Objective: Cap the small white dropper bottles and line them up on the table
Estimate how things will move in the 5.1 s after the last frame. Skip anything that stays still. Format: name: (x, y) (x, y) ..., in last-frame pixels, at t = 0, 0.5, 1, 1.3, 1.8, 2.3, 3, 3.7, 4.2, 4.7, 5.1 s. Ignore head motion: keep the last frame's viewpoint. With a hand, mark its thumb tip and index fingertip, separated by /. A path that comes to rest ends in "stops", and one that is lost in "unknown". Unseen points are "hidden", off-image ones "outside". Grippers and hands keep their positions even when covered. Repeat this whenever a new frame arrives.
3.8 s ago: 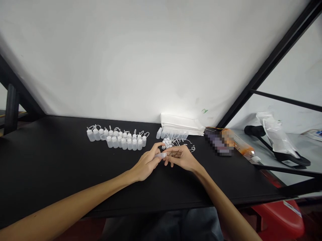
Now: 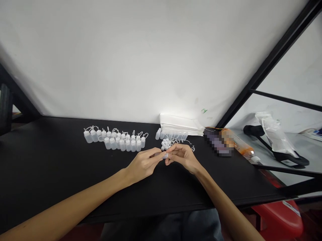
small white dropper bottle: (164, 157) (159, 155) (158, 154) (158, 156) (158, 156) (158, 148) (156, 155) (160, 158) (159, 153) (159, 154) (159, 157)
left hand: (160, 157)/(169, 154) (160, 155)/(166, 153) (161, 156)/(165, 155) (160, 157)/(165, 155) (160, 157)/(164, 154) (159, 148)/(161, 149) (164, 156)/(156, 161) (162, 160)/(157, 163) (159, 152)/(155, 160) (161, 155)/(158, 158) (161, 159)/(157, 159)
right hand: (168, 156)/(167, 154) (165, 155)/(162, 152) (164, 155)/(161, 153) (163, 156)/(161, 156) (164, 155)/(162, 156) (167, 150)/(167, 151) (163, 164)/(162, 166) (172, 145)/(170, 146) (167, 147)/(167, 149) (166, 152)/(165, 151) (164, 155)/(163, 155)

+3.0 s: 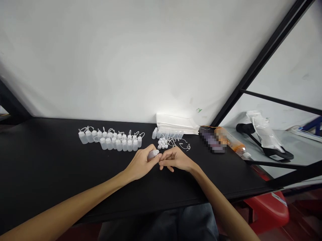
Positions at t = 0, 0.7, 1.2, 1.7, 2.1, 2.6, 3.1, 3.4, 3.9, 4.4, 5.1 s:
white needle-tip bottle cap: hidden hidden (163, 148) (161, 151) (161, 154) stops
right hand: (160, 163)/(159, 164) (168, 144)/(166, 145) (164, 146)/(164, 148) (162, 151)/(161, 150) (161, 154)/(160, 154) (161, 150)/(163, 157) (159, 155)/(164, 161) (163, 147)/(163, 156) (161, 156)/(161, 156) (160, 156)/(163, 160) (160, 154)/(165, 162)

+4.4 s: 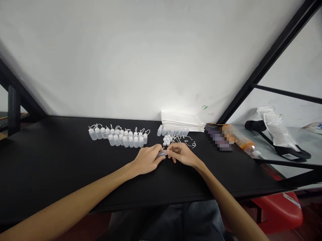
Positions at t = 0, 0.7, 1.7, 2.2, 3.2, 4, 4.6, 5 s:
small white dropper bottle: (161, 154) (161, 153) (161, 152) (160, 152) (159, 152) (161, 152) (164, 152) (167, 158)
white needle-tip bottle cap: (166, 153) (166, 152) (166, 152) (166, 152) (166, 151) (166, 151) (170, 156) (172, 160)
left hand: (164, 155)/(160, 154) (163, 155)/(161, 154) (161, 153)/(161, 153) (162, 153)/(160, 153) (162, 154)/(161, 153) (165, 154)/(161, 154) (166, 155)/(169, 153) (167, 158)/(168, 157)
right hand: (165, 152)/(168, 156) (166, 150)/(170, 159) (165, 148)/(170, 156) (166, 150)/(167, 155) (165, 149)/(170, 157) (166, 147)/(174, 155) (170, 142)/(168, 144) (167, 147)/(165, 147)

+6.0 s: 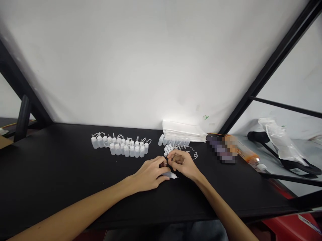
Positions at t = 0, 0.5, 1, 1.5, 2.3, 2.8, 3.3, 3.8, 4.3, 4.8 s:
small white dropper bottle: (168, 174) (168, 174) (168, 174) (167, 172) (167, 168) (164, 161) stops
white needle-tip bottle cap: (174, 176) (173, 175) (173, 176) (172, 173) (173, 169) (169, 158) stops
thin white tip-cover tether: hidden hidden hidden (166, 164) (170, 160) (172, 154) stops
left hand: (169, 177)/(169, 174) (168, 177)/(168, 174) (168, 176)/(169, 175) (167, 175)/(169, 172) (169, 170)/(173, 166) (166, 163)/(168, 148) (166, 162)/(170, 157) stops
right hand: (168, 162)/(168, 160) (166, 163)/(165, 161) (164, 164)/(166, 163) (167, 159)/(165, 161) (170, 157)/(168, 157) (173, 153)/(172, 155) (175, 151)/(174, 155) stops

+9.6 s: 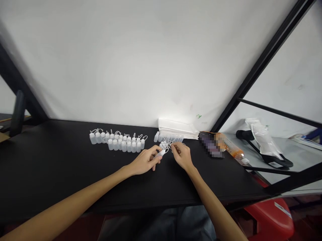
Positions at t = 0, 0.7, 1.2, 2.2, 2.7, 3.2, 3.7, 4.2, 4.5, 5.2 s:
small white dropper bottle: (159, 155) (87, 151) (102, 146) (107, 144) stops
white needle-tip bottle cap: (163, 152) (86, 146) (101, 142) (107, 140) stops
small white dropper bottle: hidden (181, 140) (181, 140) (181, 140) (183, 139) (184, 138) (189, 135) (153, 154) (150, 155) (151, 156)
left hand: (163, 156)/(163, 154) (92, 149)/(89, 147) (107, 147)/(103, 144) (110, 148)/(109, 144) (95, 147)/(98, 146) (140, 151)/(144, 157) (148, 154)/(151, 159) (156, 157)/(157, 156) (153, 157)/(154, 157) (154, 156)/(154, 155)
right hand: (172, 146)/(171, 149) (174, 144)/(174, 149) (174, 145)/(175, 150) (174, 145)/(177, 152) (182, 142)/(180, 144) (184, 135)/(184, 133) (188, 132)/(188, 134) (161, 147)/(158, 151) (188, 136)/(186, 137) (181, 140)/(178, 140)

